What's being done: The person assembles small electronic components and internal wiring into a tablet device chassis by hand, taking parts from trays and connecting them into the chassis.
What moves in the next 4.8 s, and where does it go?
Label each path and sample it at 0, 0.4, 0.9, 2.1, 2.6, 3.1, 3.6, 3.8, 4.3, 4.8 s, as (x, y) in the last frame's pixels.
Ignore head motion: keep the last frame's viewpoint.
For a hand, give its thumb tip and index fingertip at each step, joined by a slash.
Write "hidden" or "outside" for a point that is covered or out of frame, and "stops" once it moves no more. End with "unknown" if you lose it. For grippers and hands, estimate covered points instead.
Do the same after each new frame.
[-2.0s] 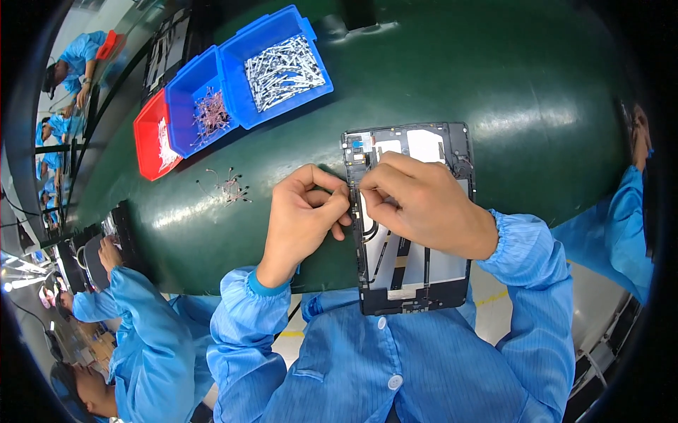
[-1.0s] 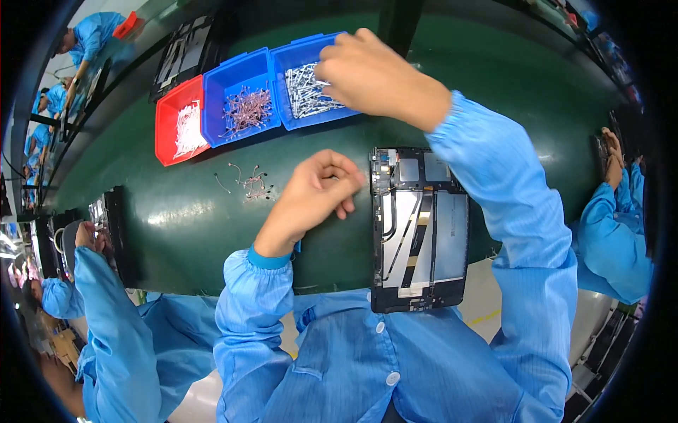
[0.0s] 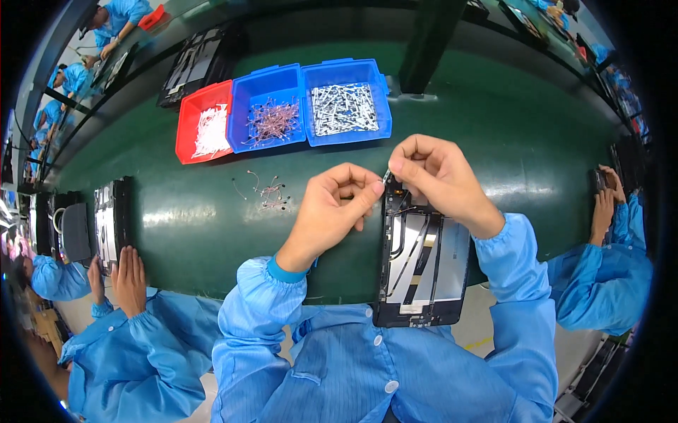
black tablet chassis: (424, 250) (424, 250) (424, 250) (454, 213) (431, 119) (435, 121) (440, 124) (444, 126) (445, 126) (460, 132)
small white button strip: (387, 177) (384, 186) (385, 184) (507, 192) (493, 169) (490, 178) (491, 181) (493, 185) (491, 184) (498, 191)
left hand: (379, 183)/(377, 180) (376, 179)/(376, 183) (342, 157)/(350, 168) (448, 231)/(448, 227) (435, 186)/(440, 160) (436, 190)/(439, 163) (437, 193)/(438, 161) (436, 193)/(440, 154) (434, 191)/(442, 155) (437, 191)/(440, 140)
right hand: (394, 162)/(393, 166) (394, 189)/(393, 187) (398, 190)/(400, 185) (513, 194)/(512, 197) (497, 170)/(501, 171) (494, 179)/(500, 180) (495, 184)/(501, 185) (496, 186)/(502, 187) (501, 177)/(502, 176) (507, 171)/(508, 145)

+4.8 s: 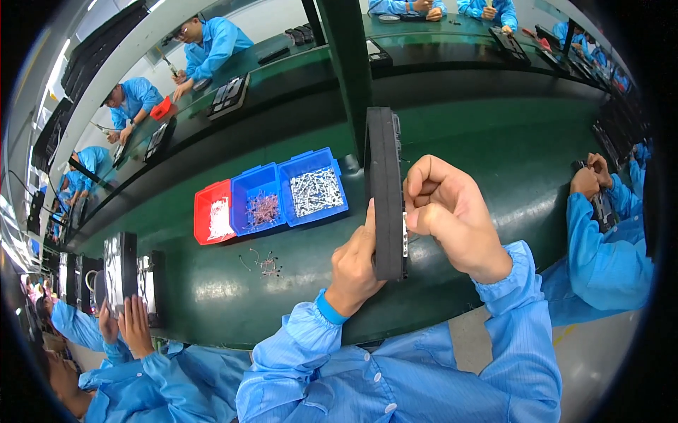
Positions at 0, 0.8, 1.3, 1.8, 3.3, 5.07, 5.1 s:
black tablet chassis: (387, 194) (383, 190) (363, 193) (485, 191) (474, 185) stops
left hand: (394, 244)/(377, 203) (394, 241)/(372, 198) (387, 245)/(380, 228) (417, 270)/(411, 258) (323, 242)/(328, 238) (361, 246)/(363, 238) (361, 246)/(363, 238)
right hand: (409, 216)/(407, 195) (406, 245)/(407, 199) (484, 207)/(475, 190) (524, 221)/(513, 228) (378, 252)/(373, 233) (373, 247)/(374, 242) (373, 247)/(374, 242)

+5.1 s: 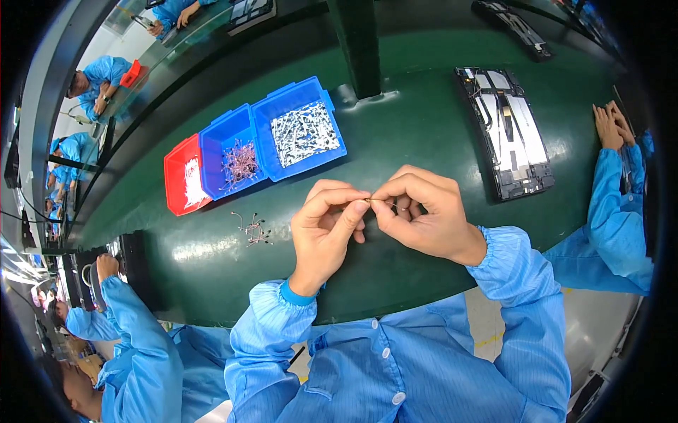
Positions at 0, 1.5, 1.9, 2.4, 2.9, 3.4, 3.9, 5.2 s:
black tablet chassis: (512, 29) (487, 14) (499, 58) (409, 240) (396, 246) (399, 257) stops
thin wire with small microphone: (370, 199) (403, 201) (390, 187) (361, 216) (401, 259) (373, 251) (363, 249) (350, 230)
left hand: (364, 205)/(366, 194) (386, 201)/(388, 197) (368, 189)/(369, 185) (349, 225)/(347, 218) (392, 267)/(390, 259) (360, 259)/(358, 250) (351, 253)/(350, 245) (340, 234)/(340, 232)
right hand: (380, 207)/(382, 201) (514, 29)/(515, 36) (571, 82)/(566, 95) (431, 348)/(419, 345) (439, 240)/(449, 209) (421, 262)/(425, 227) (377, 257)/(377, 250) (363, 238)/(368, 233)

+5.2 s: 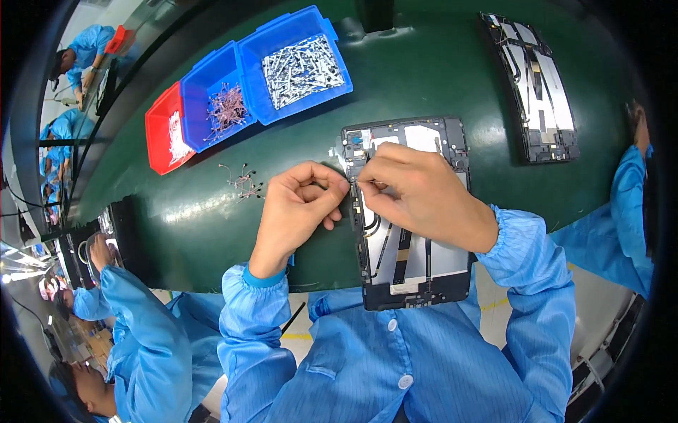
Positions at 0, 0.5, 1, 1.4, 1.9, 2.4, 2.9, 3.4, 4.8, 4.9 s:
black tablet chassis: (409, 215) (409, 215) (409, 215) (409, 215) (409, 215) (409, 215) (409, 215) (409, 215) (376, 54) (373, 59)
small white button strip: hidden hidden hidden hidden hidden (332, 156) (344, 159) (359, 143) (551, 130) (482, 135)
left hand: (342, 187)/(342, 185) (344, 193)/(340, 188) (349, 188)/(342, 183) (359, 184)/(351, 179) (329, 156)/(327, 158) (316, 153)/(334, 160) (327, 157)/(342, 161) (241, 136)/(257, 133) (408, 141)/(405, 121) (406, 140)/(404, 122)
right hand: (371, 192)/(376, 187) (374, 193)/(375, 187) (383, 193)/(388, 184) (360, 100)/(362, 97) (307, 69)/(303, 65) (347, 157)/(344, 148) (361, 159)/(355, 148) (372, 144)/(372, 139) (565, 132)/(561, 127) (496, 135)/(505, 133)

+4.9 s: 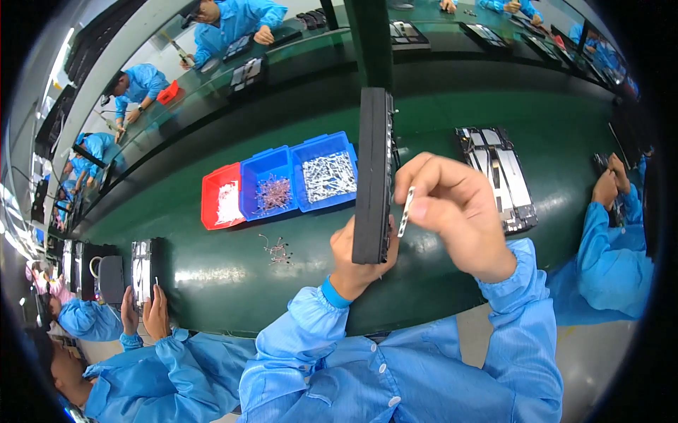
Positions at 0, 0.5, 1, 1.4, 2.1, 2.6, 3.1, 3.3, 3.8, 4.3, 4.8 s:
black tablet chassis: (374, 176) (377, 181) (379, 187) (379, 187) (380, 190) (379, 188) (388, 189) (383, 187) (384, 186) (404, 208) (499, 178)
small white button strip: (406, 211) (396, 218) (399, 229) (398, 229) (398, 232) (397, 231) (408, 232) (402, 228) (403, 227) hidden hidden
left hand: (391, 227)/(389, 215) (392, 232)/(388, 215) (389, 237)/(382, 209) (387, 237)/(381, 210) (388, 238)/(381, 208) (391, 233)/(380, 204) (394, 228)/(378, 194) (393, 230)/(383, 209) (395, 232)/(372, 191) (399, 231)/(400, 219) (401, 265)/(395, 244)
right hand: (411, 211)/(415, 209) (401, 216)/(404, 217) (404, 228)/(408, 228) (404, 227)/(408, 227) (405, 231)/(406, 233) (406, 219)/(403, 216) (413, 216)/(411, 201) (409, 227)/(406, 198) (406, 248)/(403, 190) (481, 244)/(472, 227) (546, 200)/(533, 208)

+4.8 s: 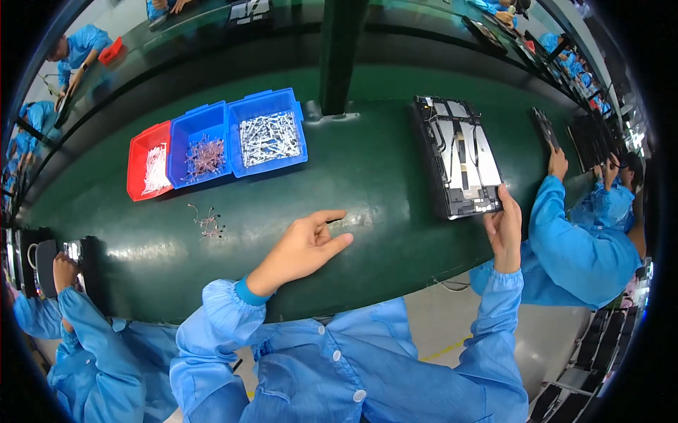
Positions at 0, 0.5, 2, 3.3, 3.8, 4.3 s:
black tablet chassis: (460, 157) (456, 141) (302, 52) stops
thin wire with small microphone: hidden hidden (315, 191) (317, 197) (328, 201) (325, 203)
left hand: (350, 240)/(341, 216) (255, 261)/(253, 248) (301, 194)/(297, 188) (308, 194)/(310, 198) (314, 205)/(320, 193) (309, 204)/(310, 197)
right hand: (506, 186)/(490, 191) (497, 188)/(492, 186) (321, 207)/(323, 182) (325, 205)/(328, 196) stops

